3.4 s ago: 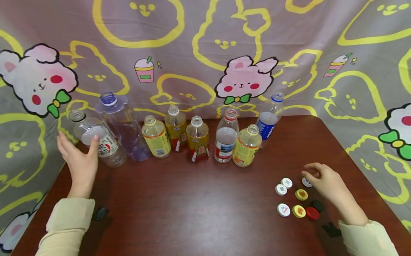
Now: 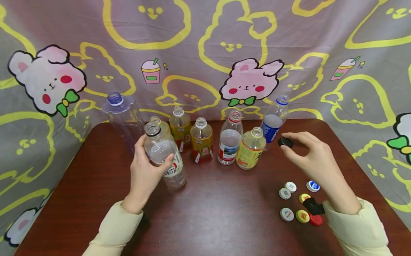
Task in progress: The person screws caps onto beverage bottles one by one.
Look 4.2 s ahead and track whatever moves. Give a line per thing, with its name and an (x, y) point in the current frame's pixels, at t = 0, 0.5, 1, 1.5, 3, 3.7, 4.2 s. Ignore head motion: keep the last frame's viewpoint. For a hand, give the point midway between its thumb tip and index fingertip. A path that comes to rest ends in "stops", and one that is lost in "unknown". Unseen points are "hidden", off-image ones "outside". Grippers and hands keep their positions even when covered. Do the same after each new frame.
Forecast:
clear bottle with white label and black neck ring: (165, 156) (190, 157) (201, 161) stops
black bottle cap: (286, 142) (258, 133) (233, 131) (209, 132) (201, 135) stops
left hand: (159, 146) (189, 146) (202, 150) (204, 152) stops
right hand: (282, 142) (254, 133) (228, 131) (206, 133) (197, 136) stops

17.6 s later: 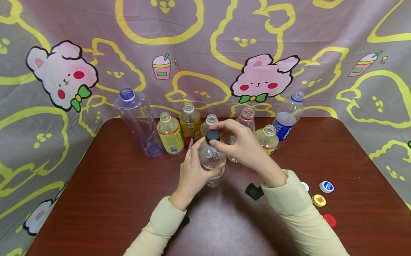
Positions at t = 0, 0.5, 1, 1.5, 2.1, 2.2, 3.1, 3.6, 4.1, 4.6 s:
left hand: (213, 152) (213, 152) (213, 152) (213, 152) (213, 152) (213, 152) (213, 152) (213, 153) (211, 155) (204, 155)

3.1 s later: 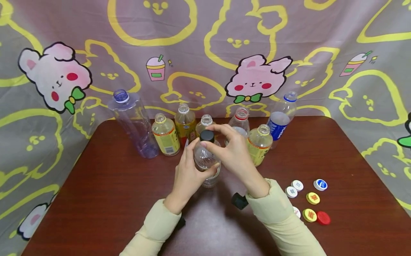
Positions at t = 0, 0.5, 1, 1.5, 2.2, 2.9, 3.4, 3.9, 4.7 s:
clear bottle with white label and black neck ring: (207, 159) (207, 159) (207, 160) (201, 161) (152, 158) (118, 155) (110, 148) (98, 148) (96, 148)
black bottle cap: (207, 136) (208, 137) (207, 137) (199, 137) (134, 134) (96, 132) (88, 125) (73, 124) (72, 124)
left hand: (208, 153) (208, 153) (206, 155) (199, 156) (141, 152) (108, 147) (101, 140) (86, 139) (75, 139)
right hand: (204, 136) (204, 137) (203, 136) (198, 136) (253, 136) (288, 179) (291, 205) (290, 214) (292, 213)

